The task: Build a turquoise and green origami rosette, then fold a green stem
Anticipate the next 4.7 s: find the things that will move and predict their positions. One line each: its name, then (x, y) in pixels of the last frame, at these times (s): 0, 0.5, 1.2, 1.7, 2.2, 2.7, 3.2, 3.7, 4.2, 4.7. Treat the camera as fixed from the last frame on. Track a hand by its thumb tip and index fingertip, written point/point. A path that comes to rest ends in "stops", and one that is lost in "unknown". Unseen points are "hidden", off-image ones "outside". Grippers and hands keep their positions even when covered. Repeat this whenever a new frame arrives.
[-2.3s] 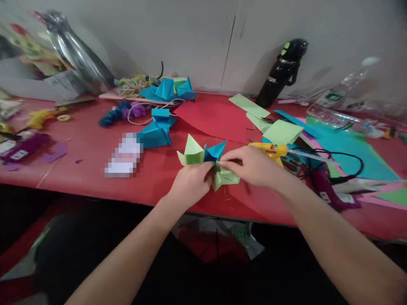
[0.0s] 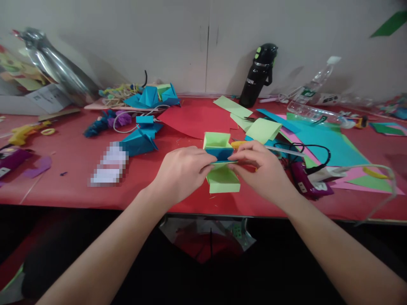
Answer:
left hand: (211, 165)/(213, 165) (210, 167)/(212, 170) (212, 167)/(212, 172) (211, 171)/(212, 174) (210, 171)/(208, 181) (205, 172)/(209, 181) (209, 170)/(211, 180) (208, 170)/(211, 178) (213, 173)/(214, 182) (215, 174)/(216, 183)
right hand: (231, 165)/(228, 162) (228, 166)/(220, 168) (228, 166)/(221, 168) (225, 169)/(223, 173) (226, 169)/(227, 176) (222, 173)/(225, 178) (223, 171)/(226, 178) (227, 168)/(224, 161) (229, 163)/(228, 167) (230, 165)/(229, 170)

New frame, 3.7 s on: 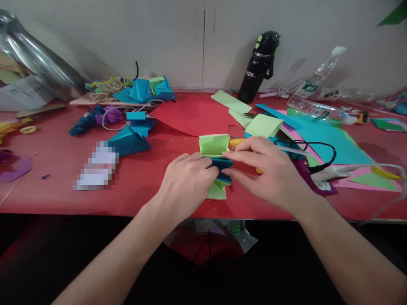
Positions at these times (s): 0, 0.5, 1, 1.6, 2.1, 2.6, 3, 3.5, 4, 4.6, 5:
left hand: (205, 172)/(209, 181) (211, 176)/(212, 185) (213, 177)/(214, 186) (215, 178)/(217, 189) (205, 168)/(210, 173) (202, 168)/(209, 172) (203, 170)/(201, 178) (217, 165)/(216, 160) (217, 172)/(225, 160) (218, 165)/(223, 159) (213, 159)/(214, 156)
right hand: (227, 171)/(223, 162) (229, 164)/(227, 168) (230, 166)/(228, 172) (232, 168)/(230, 179) (232, 160)/(219, 153) (226, 172)/(220, 168) (218, 174)/(214, 167) (230, 158)/(224, 160) (227, 164)/(229, 170) (229, 164)/(237, 175) (228, 165)/(239, 176)

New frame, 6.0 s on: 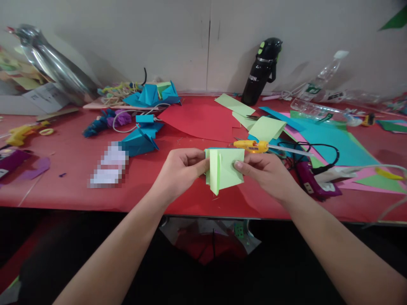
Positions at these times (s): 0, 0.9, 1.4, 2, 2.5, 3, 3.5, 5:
green and turquoise origami chain: (223, 167) (221, 169) (219, 168) (218, 166) (220, 165) (217, 157) (213, 150) (218, 167)
left hand: (220, 163)/(218, 166) (217, 177)/(224, 163) (222, 178)/(229, 164) (226, 173)/(225, 166) (220, 167)/(222, 163) (211, 163)/(213, 167) (199, 168)/(215, 166) (215, 166)/(210, 150)
right hand: (234, 164)/(245, 177) (231, 169)/(239, 178) (231, 171)/(236, 178) (233, 168)/(236, 176) (234, 165)/(243, 176) (236, 162)/(235, 161) (238, 159)/(233, 150) (232, 164)/(230, 157)

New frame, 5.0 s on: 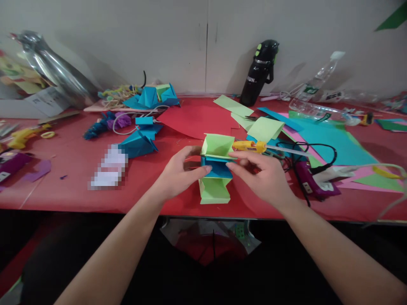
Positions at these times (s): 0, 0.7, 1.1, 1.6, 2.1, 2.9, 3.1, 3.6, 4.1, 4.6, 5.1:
green and turquoise origami chain: (216, 168) (211, 180) (211, 180) (212, 176) (210, 174) (195, 158) (193, 155) (191, 151) stops
turquoise origami module: (139, 144) (139, 144) (139, 144) (139, 144) (139, 144) (140, 142) (137, 142) (121, 136) (164, 189) (177, 195) (206, 194)
left hand: (213, 167)/(208, 151) (187, 211)/(190, 158) (201, 230)/(196, 159) (183, 170)/(183, 158) (186, 185)/(193, 182) (154, 136)/(151, 125) (141, 144)/(130, 128) (126, 137)/(118, 123) (161, 194)/(168, 179) (175, 210)/(180, 182) (173, 180)/(178, 166)
right hand: (230, 165)/(228, 158) (232, 176)/(229, 177) (229, 183)/(231, 187) (240, 185)/(247, 191) (230, 170)/(240, 173) (223, 176)/(235, 177) (218, 173)/(228, 176) (224, 168)/(236, 178) (212, 197)/(206, 190) (192, 213)/(193, 191) (225, 185)/(215, 180)

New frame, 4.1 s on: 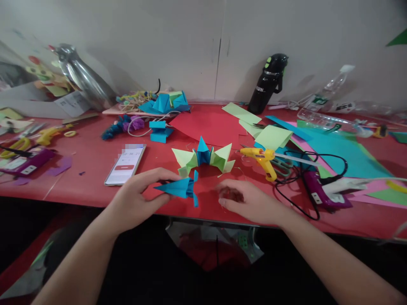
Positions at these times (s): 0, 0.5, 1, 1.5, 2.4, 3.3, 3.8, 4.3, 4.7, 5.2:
turquoise origami module: (180, 188) (191, 195) (217, 196) (221, 183) (213, 187) (211, 187) (212, 189) (214, 194) (215, 196) (216, 197)
yellow hot glue gun: (262, 156) (262, 156) (262, 156) (262, 156) (286, 152) (252, 186) (251, 186) (252, 182) (258, 176) (266, 158)
left hand: (174, 193)/(181, 180) (186, 209)/(191, 184) (185, 181)/(190, 168) (206, 173)/(217, 174) (214, 183)/(206, 175) (212, 182)/(206, 178) (213, 184)/(207, 180) (215, 188)/(209, 183) stops
right hand: (220, 200)/(215, 193) (202, 214)/(203, 193) (233, 189)/(223, 184) (245, 197)/(240, 186) (274, 160)/(271, 156) (246, 198)/(245, 198) (245, 198)/(247, 199) (247, 193)/(246, 193) (254, 186)/(252, 185) (258, 165)/(263, 163)

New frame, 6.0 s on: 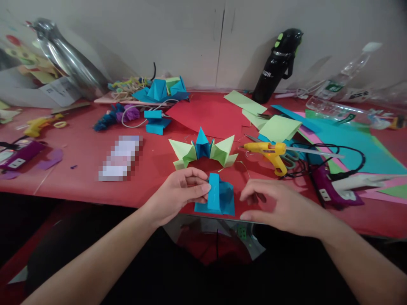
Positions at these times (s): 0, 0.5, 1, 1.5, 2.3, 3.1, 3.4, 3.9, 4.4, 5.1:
green and turquoise origami chain: (203, 147) (203, 147) (203, 147) (203, 147) (203, 147) (211, 155) (209, 157) stops
turquoise origami module: (216, 196) (210, 216) (208, 215) (206, 218) (204, 220) (211, 230) (208, 224) (207, 219) (207, 216) (206, 214)
left hand: (212, 186)/(207, 181) (202, 191)/(198, 186) (204, 192)/(200, 186) (207, 193)/(202, 188) (176, 170)/(169, 161) (200, 190)/(202, 196) (196, 194)/(205, 200) (191, 197)/(206, 198) (192, 197)/(208, 197) (200, 200)/(208, 201)
right hand: (242, 216)/(243, 205) (222, 204)/(220, 199) (221, 202)/(213, 200) (224, 203)/(213, 205) (225, 204)/(214, 207) (213, 205)/(214, 210) (211, 201)/(212, 206) (211, 197)/(213, 204) (210, 196)/(212, 201) (212, 194)/(214, 198)

